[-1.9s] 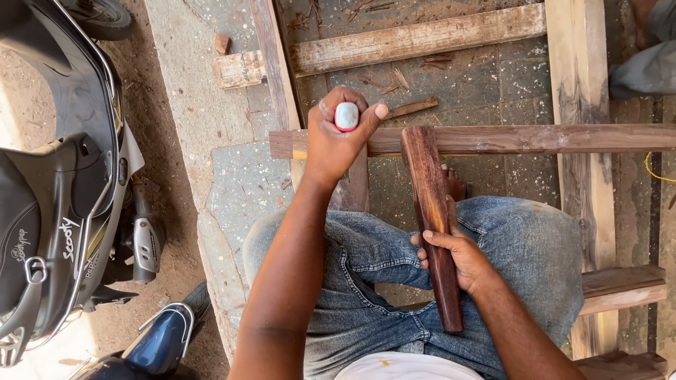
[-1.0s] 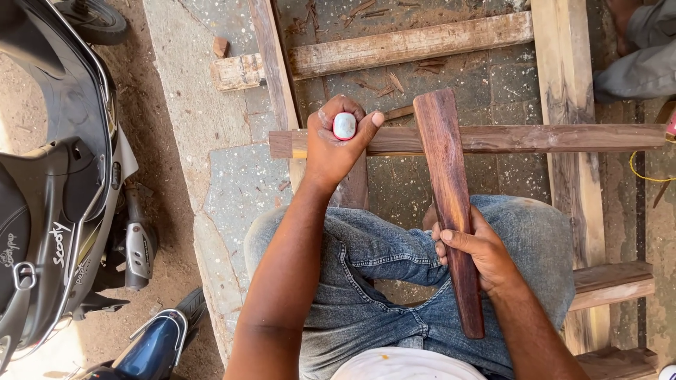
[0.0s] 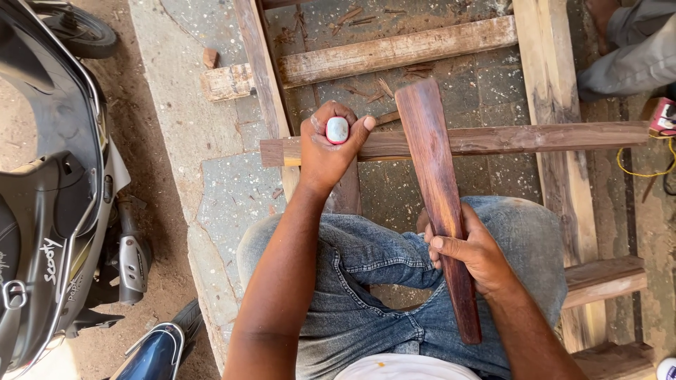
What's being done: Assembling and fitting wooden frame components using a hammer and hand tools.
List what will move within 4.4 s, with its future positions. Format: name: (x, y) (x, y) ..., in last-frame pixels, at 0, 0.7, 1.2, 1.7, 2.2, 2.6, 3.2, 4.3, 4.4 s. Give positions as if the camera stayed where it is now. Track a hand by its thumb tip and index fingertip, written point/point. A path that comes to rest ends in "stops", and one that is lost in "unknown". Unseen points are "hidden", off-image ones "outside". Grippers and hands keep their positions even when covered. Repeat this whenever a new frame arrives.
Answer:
dark wooden mallet: (439, 203) (403, 117) (335, 110) (322, 88) (327, 114) (341, 61) (465, 157) (327, 104) (354, 107)
chisel with red and blue handle: (337, 131) (344, 129) (343, 130) (342, 132) (331, 125) (322, 120) (350, 131) (338, 134) (337, 135)
left hand: (373, 121)/(352, 130) (371, 128)/(365, 120) (378, 132)/(366, 111) (371, 133)/(366, 122) (370, 133)/(359, 116) (351, 114)/(347, 110) (387, 123)/(364, 133) (363, 121)/(359, 111) (364, 127)/(358, 121)
right hand: (435, 237)/(434, 206) (420, 215)/(447, 93) (389, 204)/(376, 115) (386, 192)/(372, 109) (373, 186)/(351, 110) (408, 206)/(423, 98) (472, 241)/(514, 151) (402, 216)/(392, 128) (394, 206)/(380, 110)

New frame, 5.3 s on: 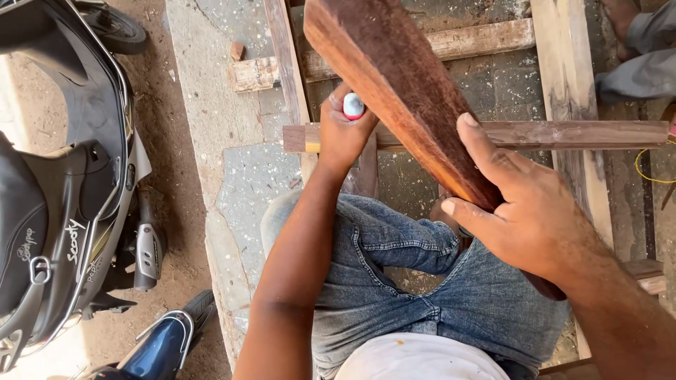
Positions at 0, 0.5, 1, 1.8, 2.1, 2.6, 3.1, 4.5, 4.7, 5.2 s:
dark wooden mallet: (428, 121) (417, 116) (354, 81) (427, 104) (416, 87) (356, 94) (376, 128) (361, 94) (361, 117) (392, 98)
chisel with red and blue handle: (353, 108) (349, 104) (359, 113) (375, 128) (373, 132) (372, 143) (378, 160) hidden hidden (361, 113)
left hand: (379, 99)/(377, 90) (378, 100)/(374, 90) (383, 120)/(378, 111) (402, 121)/(392, 125) (401, 127)/(397, 120) (395, 135)/(393, 129) (402, 142)/(400, 131) (390, 131)/(388, 133) (380, 128)/(365, 107) (384, 108)/(380, 96)
right hand: (444, 209)/(464, 114) (446, 208)/(462, 111) (418, 185)/(406, 91) (463, 205)/(480, 101) (448, 204)/(462, 87) (412, 188)/(418, 98) (412, 198)/(407, 124) (402, 186)/(403, 104) (402, 194)/(400, 116) (407, 177)/(414, 79)

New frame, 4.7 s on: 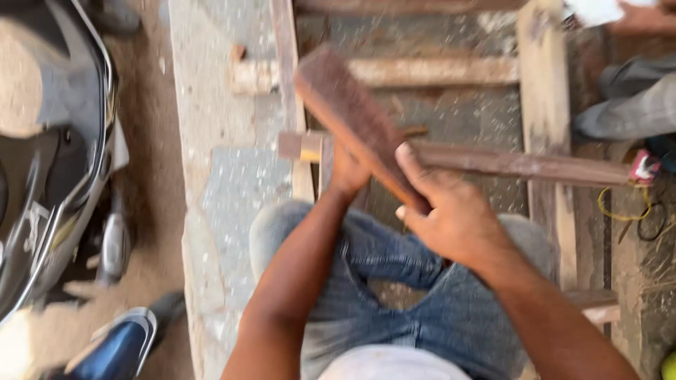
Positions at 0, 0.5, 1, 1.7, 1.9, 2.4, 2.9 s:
dark wooden mallet: (368, 135) (403, 122) (454, 160) (450, 165) (433, 157) (455, 157) (469, 167)
chisel with red and blue handle: hidden (364, 129) (304, 119) (409, 183) (403, 166) (424, 147) (441, 162)
left hand: (381, 144)/(367, 123) (387, 127)/(383, 114) (333, 96)/(325, 106) (378, 146)/(399, 144) (353, 123)/(387, 126) (317, 205)/(295, 174) (342, 260)/(338, 232)
right hand: (402, 213)/(406, 137) (411, 198)/(427, 107) (443, 205)/(474, 136) (442, 239)/(452, 189) (438, 239)/(442, 190) (456, 195)/(443, 158) (476, 185)/(451, 181)

